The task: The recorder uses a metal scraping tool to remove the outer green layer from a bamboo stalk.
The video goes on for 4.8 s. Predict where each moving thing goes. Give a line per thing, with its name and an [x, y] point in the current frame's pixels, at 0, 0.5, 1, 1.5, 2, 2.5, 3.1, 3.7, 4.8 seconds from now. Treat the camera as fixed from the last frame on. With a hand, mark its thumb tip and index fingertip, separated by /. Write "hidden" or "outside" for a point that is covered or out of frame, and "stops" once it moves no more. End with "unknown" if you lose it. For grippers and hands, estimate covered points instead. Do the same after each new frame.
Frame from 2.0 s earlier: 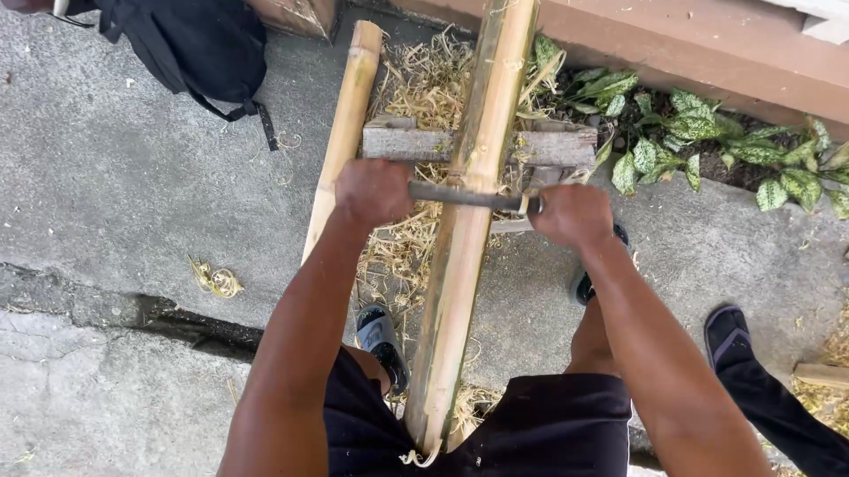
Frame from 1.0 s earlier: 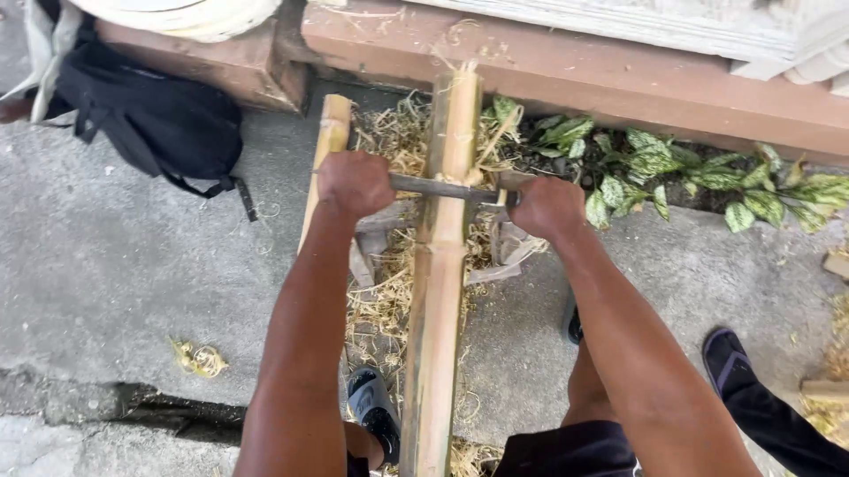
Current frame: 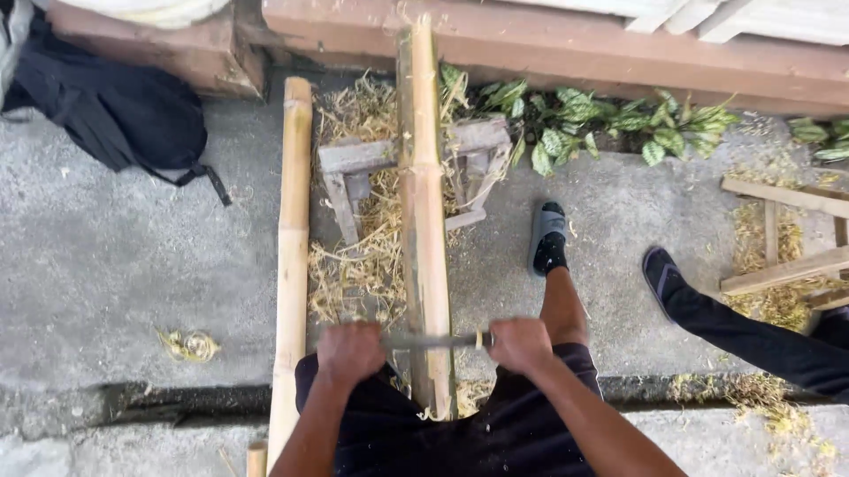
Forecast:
long metal scraping knife: [432, 342] [426, 290] [437, 239] [446, 276] [453, 323] [428, 193] [422, 121] [418, 166] [408, 142]
left hand: [378, 346]/[367, 345] [370, 288]/[368, 282] [378, 237]/[370, 252] [393, 279]/[387, 284] [399, 324]/[390, 330] [375, 213]/[364, 212] [366, 122]/[355, 131] [359, 167]/[352, 171] [351, 153]/[348, 153]
right hand: [489, 339]/[498, 338] [484, 288]/[493, 288] [493, 234]/[509, 241] [498, 272]/[506, 274] [506, 323]/[518, 328] [486, 214]/[499, 210] [480, 126]/[499, 134] [473, 168]/[484, 170] [458, 131]/[474, 132]

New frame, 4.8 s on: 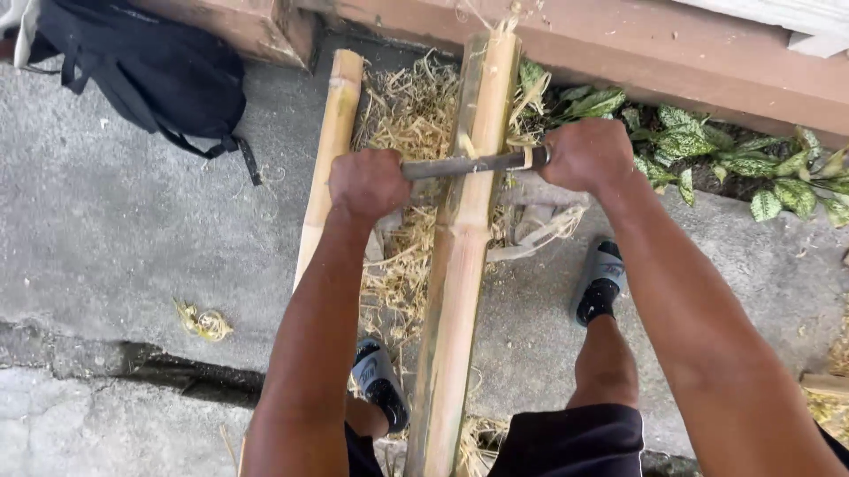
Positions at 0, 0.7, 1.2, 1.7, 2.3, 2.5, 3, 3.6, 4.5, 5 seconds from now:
long metal scraping knife: [471, 164] [486, 65] [478, 107] [467, 272] [458, 253] [452, 287] [466, 181] [463, 180] [483, 147] [456, 170]
partly peeled green-and-orange bamboo stalk: [456, 265] [456, 265] [456, 265] [456, 265] [456, 265] [456, 265] [479, 256] [468, 250] [461, 246] [467, 251]
left hand: [399, 170]/[396, 167] [398, 81]/[394, 75] [409, 106]/[388, 129] [399, 299]/[397, 296] [385, 276]/[386, 280] [373, 299]/[371, 296] [486, 373]/[455, 329] [474, 346]/[424, 317] [471, 362]/[423, 340] [483, 367]/[416, 334]
right hand: [537, 159]/[556, 162] [553, 88]/[579, 93] [566, 113]/[577, 114] [544, 256]/[557, 242] [532, 239]/[544, 233] [518, 281]/[529, 275] [548, 223]/[558, 227] [538, 211]/[549, 207] [545, 207]/[557, 205] [531, 200]/[540, 198]

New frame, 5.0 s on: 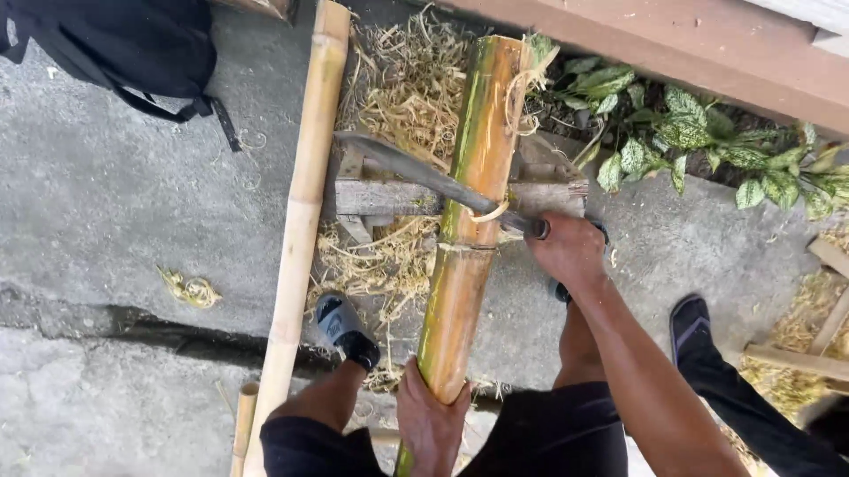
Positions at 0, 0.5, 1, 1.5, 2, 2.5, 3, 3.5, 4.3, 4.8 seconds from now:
long metal scraping knife: [454, 189] [464, 194] [465, 279] [438, 377] [441, 346] [439, 340] [456, 243] [435, 392] [431, 346] [436, 378]
partly peeled green-and-orange bamboo stalk: [462, 272] [465, 283] [457, 304] [451, 290] stops
left hand: [473, 394]/[409, 360] [461, 426]/[432, 366] [457, 433]/[415, 377] [373, 370]/[361, 361] [384, 352]/[368, 347] [380, 341]/[359, 343] [386, 247]/[372, 243] [367, 384]/[355, 387] [371, 353]/[353, 351] [374, 374]/[355, 374]
right hand: [532, 231]/[542, 226] [531, 278]/[541, 272] [537, 337]/[548, 333] [505, 380]/[515, 382] [504, 352]/[515, 350] [507, 340]/[518, 339] [523, 257]/[539, 257] [498, 395]/[510, 394] [493, 351]/[508, 350] [494, 378]/[507, 376]

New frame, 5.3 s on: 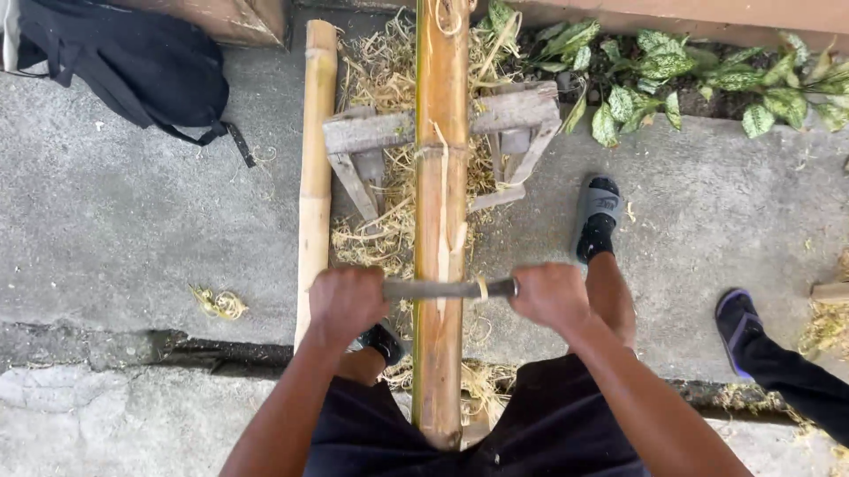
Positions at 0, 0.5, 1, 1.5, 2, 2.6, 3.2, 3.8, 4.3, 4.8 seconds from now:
long metal scraping knife: [446, 289] [445, 204] [462, 176] [452, 196] [448, 260] [436, 208] [440, 240] [431, 195] [453, 318] [448, 299]
left hand: [379, 291]/[367, 291] [378, 207]/[373, 202] [387, 175]/[377, 178] [393, 198]/[383, 190] [383, 267]/[370, 274] [369, 237]/[366, 240] [376, 262]/[374, 261] [360, 219]/[362, 214] [382, 319]/[377, 323] [373, 306]/[374, 303]
right hand: [508, 286]/[526, 291] [517, 202]/[524, 197] [531, 200]/[557, 191] [515, 207]/[528, 202] [531, 264]/[539, 257] [508, 221]/[521, 208] [519, 222]/[526, 212] [498, 190]/[505, 176] [519, 308]/[534, 308] [516, 306]/[531, 291]

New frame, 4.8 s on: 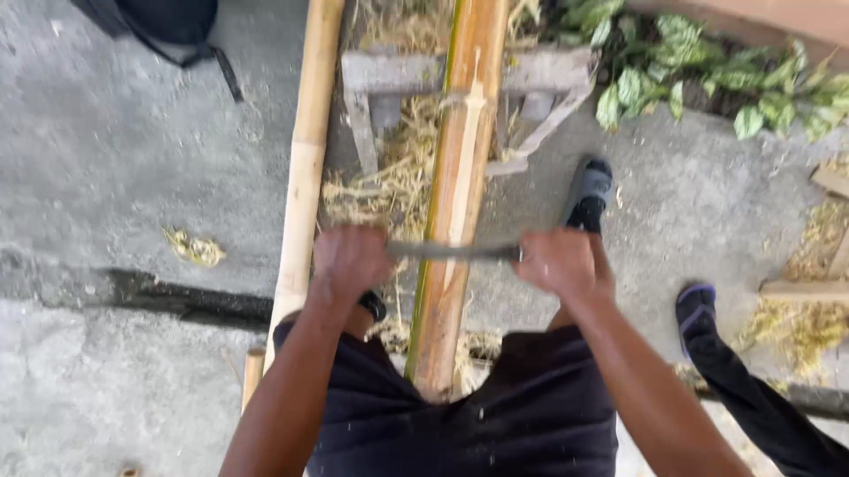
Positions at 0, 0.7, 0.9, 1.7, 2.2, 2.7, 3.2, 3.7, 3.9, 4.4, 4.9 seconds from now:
long metal scraping knife: [451, 252] [453, 231] [463, 114] [448, 275] [449, 214] [467, 167] [466, 172] [465, 231] [482, 154] [462, 282] [483, 158]
left hand: [375, 253]/[375, 250] [380, 224]/[372, 224] [384, 111]/[383, 110] [370, 258]/[371, 261] [388, 188]/[376, 190] [397, 141]/[391, 140] [414, 149]/[382, 152] [397, 208]/[383, 213] [418, 119]/[400, 125] [402, 252]/[387, 264] [443, 145]/[417, 129]
right hand: [517, 263]/[532, 250] [526, 235]/[534, 228] [536, 131]/[549, 136] [508, 290]/[514, 285] [510, 229]/[524, 242] [519, 193]/[529, 190] [525, 196]/[537, 207] [520, 243]/[533, 248] [527, 182]/[540, 176] [521, 284]/[531, 289] [527, 195]/[533, 198]

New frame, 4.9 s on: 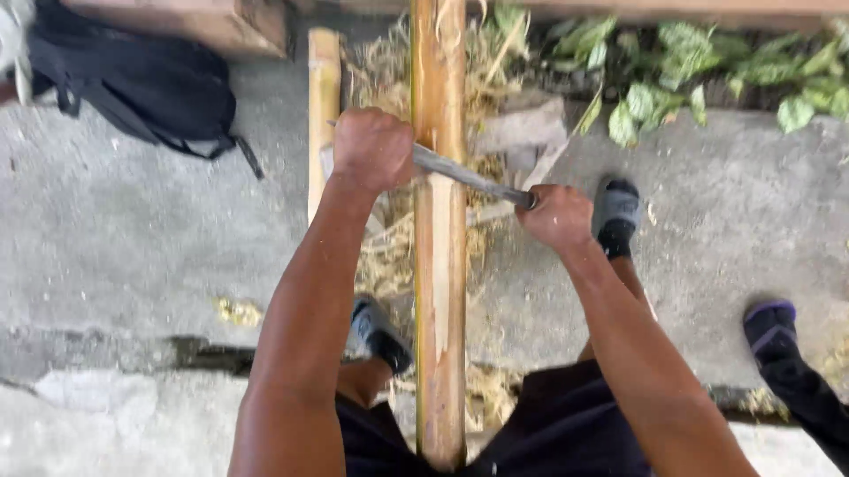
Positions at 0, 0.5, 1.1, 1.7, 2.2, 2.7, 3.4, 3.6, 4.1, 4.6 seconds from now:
long metal scraping knife: [467, 176] [451, 314] [450, 148] [438, 81] [433, 25] [450, 160] [455, 22] outside [444, 88] [463, 134]
left hand: [421, 168]/[394, 155] [384, 302]/[374, 308] [382, 151]/[368, 156] [354, 77]/[339, 85] [353, 29]/[344, 37] [369, 160]/[368, 166] [379, 19]/[357, 41] [389, 25]/[380, 34] [366, 86]/[351, 108] [382, 140]/[380, 143]
right hand: [520, 208]/[529, 210] [515, 300]/[532, 312] [519, 161]/[530, 157] [515, 96]/[516, 88] [518, 41]/[530, 36] [528, 179]/[548, 182] [541, 38]/[561, 44] [541, 11]/[561, 9] [520, 101]/[530, 100] [538, 153]/[555, 143]

